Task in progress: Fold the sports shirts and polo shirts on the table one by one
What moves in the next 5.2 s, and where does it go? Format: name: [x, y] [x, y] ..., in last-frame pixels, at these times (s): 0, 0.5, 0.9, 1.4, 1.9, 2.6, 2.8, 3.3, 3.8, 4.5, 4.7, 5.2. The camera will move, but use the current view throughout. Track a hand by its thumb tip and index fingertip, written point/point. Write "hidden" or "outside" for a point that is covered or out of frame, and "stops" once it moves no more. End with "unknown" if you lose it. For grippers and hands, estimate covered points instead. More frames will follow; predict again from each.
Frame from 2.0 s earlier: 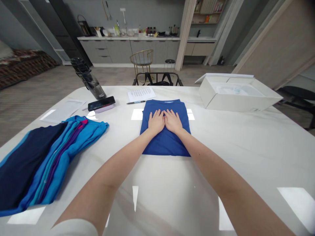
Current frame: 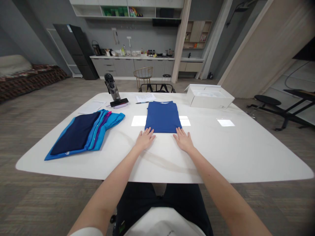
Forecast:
royal blue sports shirt: [163, 117] [163, 117] [163, 117] [163, 117] [166, 122] [169, 131] [169, 132] [184, 131] [240, 134] [235, 133] stops
left hand: [155, 136]/[154, 130] [154, 137]/[153, 131] [154, 137]/[153, 131] [148, 135]/[152, 130] [151, 139]/[154, 140] [160, 136]/[160, 130] [163, 132]/[163, 126] [179, 132]/[177, 126] [234, 136]/[228, 131] [198, 137]/[197, 136] [172, 138]/[174, 138] [100, 131]/[103, 129]
right hand: [175, 135]/[176, 129] [179, 137]/[180, 132] [179, 137]/[180, 132] [182, 134]/[179, 132] [186, 140]/[183, 140] [181, 128]/[183, 131] [179, 126]/[181, 128] [195, 125]/[196, 127] [246, 131]/[250, 133] unknown

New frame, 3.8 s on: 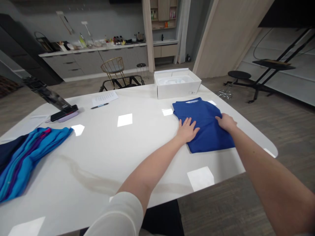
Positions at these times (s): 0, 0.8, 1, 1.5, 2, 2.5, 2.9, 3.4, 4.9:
navy shirt with patterned shoulders: [7, 152] [7, 152] [7, 152] [7, 152] [4, 166] [31, 151] [102, 138] [120, 140] [129, 144]
left hand: [199, 128]/[194, 121] [158, 140]/[159, 137] [125, 150]/[129, 148] [5, 172]/[15, 165] outside [45, 150]/[53, 149] [111, 147]/[114, 146] [102, 148]/[105, 143] [114, 145]/[123, 137]

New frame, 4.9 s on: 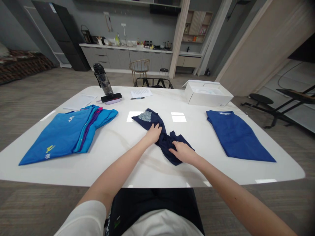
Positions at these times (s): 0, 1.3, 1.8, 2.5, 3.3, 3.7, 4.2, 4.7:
navy shirt with patterned shoulders: [162, 136] [150, 140] [154, 139] [159, 137] [159, 126] [159, 122] [161, 121] [160, 124]
left hand: [157, 133]/[162, 129] [128, 123]/[128, 119] [144, 126]/[144, 121] [146, 121]/[144, 117] [148, 108]/[145, 105] [149, 107]/[150, 105] [166, 129]/[166, 126] [154, 141]/[159, 140]
right hand: [170, 148]/[172, 147] [153, 123]/[158, 122] [174, 117]/[174, 118] [170, 121]/[173, 118] [166, 108]/[169, 105] [167, 106]/[169, 105] [169, 125]/[168, 124] [164, 150]/[166, 146]

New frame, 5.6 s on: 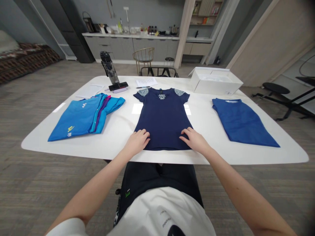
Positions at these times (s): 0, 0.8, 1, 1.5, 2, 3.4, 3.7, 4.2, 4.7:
navy shirt with patterned shoulders: [163, 119] [164, 123] [165, 123] [167, 126] [168, 127] [159, 127] [159, 126] [159, 124] [160, 123]
left hand: [149, 139]/[148, 139] [151, 144]/[147, 146] [153, 142]/[148, 144] [164, 110]/[164, 109] [177, 91]/[178, 88] [162, 93]/[160, 92] [158, 92]/[157, 89] [167, 114]/[171, 114] [177, 130]/[180, 131]
right hand: [181, 137]/[182, 136] [182, 147]/[187, 143] [183, 146]/[187, 143] [186, 109]/[187, 110] [188, 98]/[190, 99] [164, 102]/[165, 100] [164, 106]/[166, 103] [174, 125]/[175, 122] [184, 146]/[187, 144]

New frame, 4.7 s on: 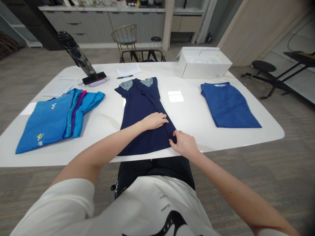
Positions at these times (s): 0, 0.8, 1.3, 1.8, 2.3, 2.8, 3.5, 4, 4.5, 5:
left hand: [164, 123]/[167, 123] [152, 124]/[155, 126] [155, 132]/[158, 125] [158, 129]/[161, 121] [160, 130]/[159, 121] [157, 115]/[158, 108] [143, 82]/[140, 82] [134, 82]/[132, 82] [121, 87]/[119, 90] [134, 67]/[131, 69]
right hand: [171, 139]/[174, 136] [154, 142]/[156, 144] [161, 141]/[164, 140] [166, 136]/[166, 133] [165, 133]/[165, 128] [161, 114]/[158, 109] [154, 80]/[153, 77] [151, 78]/[151, 79] [129, 81]/[128, 80] [135, 73]/[135, 73]

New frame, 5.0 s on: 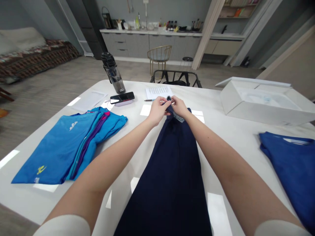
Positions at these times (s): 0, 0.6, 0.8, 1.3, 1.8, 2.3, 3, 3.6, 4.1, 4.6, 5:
navy shirt with patterned shoulders: [172, 167] [175, 166] [175, 165] [177, 172] [180, 182] [181, 186] [183, 194] [187, 203] [185, 188] [183, 181] [182, 173]
left hand: [172, 101]/[167, 102] [179, 121]/[179, 117] [181, 122]/[181, 116] [177, 151]/[173, 147] [166, 181]/[164, 174] [157, 221]/[152, 218] outside outside outside outside [178, 198]/[179, 193]
right hand: [169, 104]/[168, 102] [186, 118]/[186, 120] [189, 117]/[188, 118] [183, 139]/[180, 138] [172, 169]/[166, 164] [173, 180]/[169, 177] outside/[169, 224] outside [176, 169]/[179, 163] [185, 139]/[187, 136] [187, 124]/[190, 120]

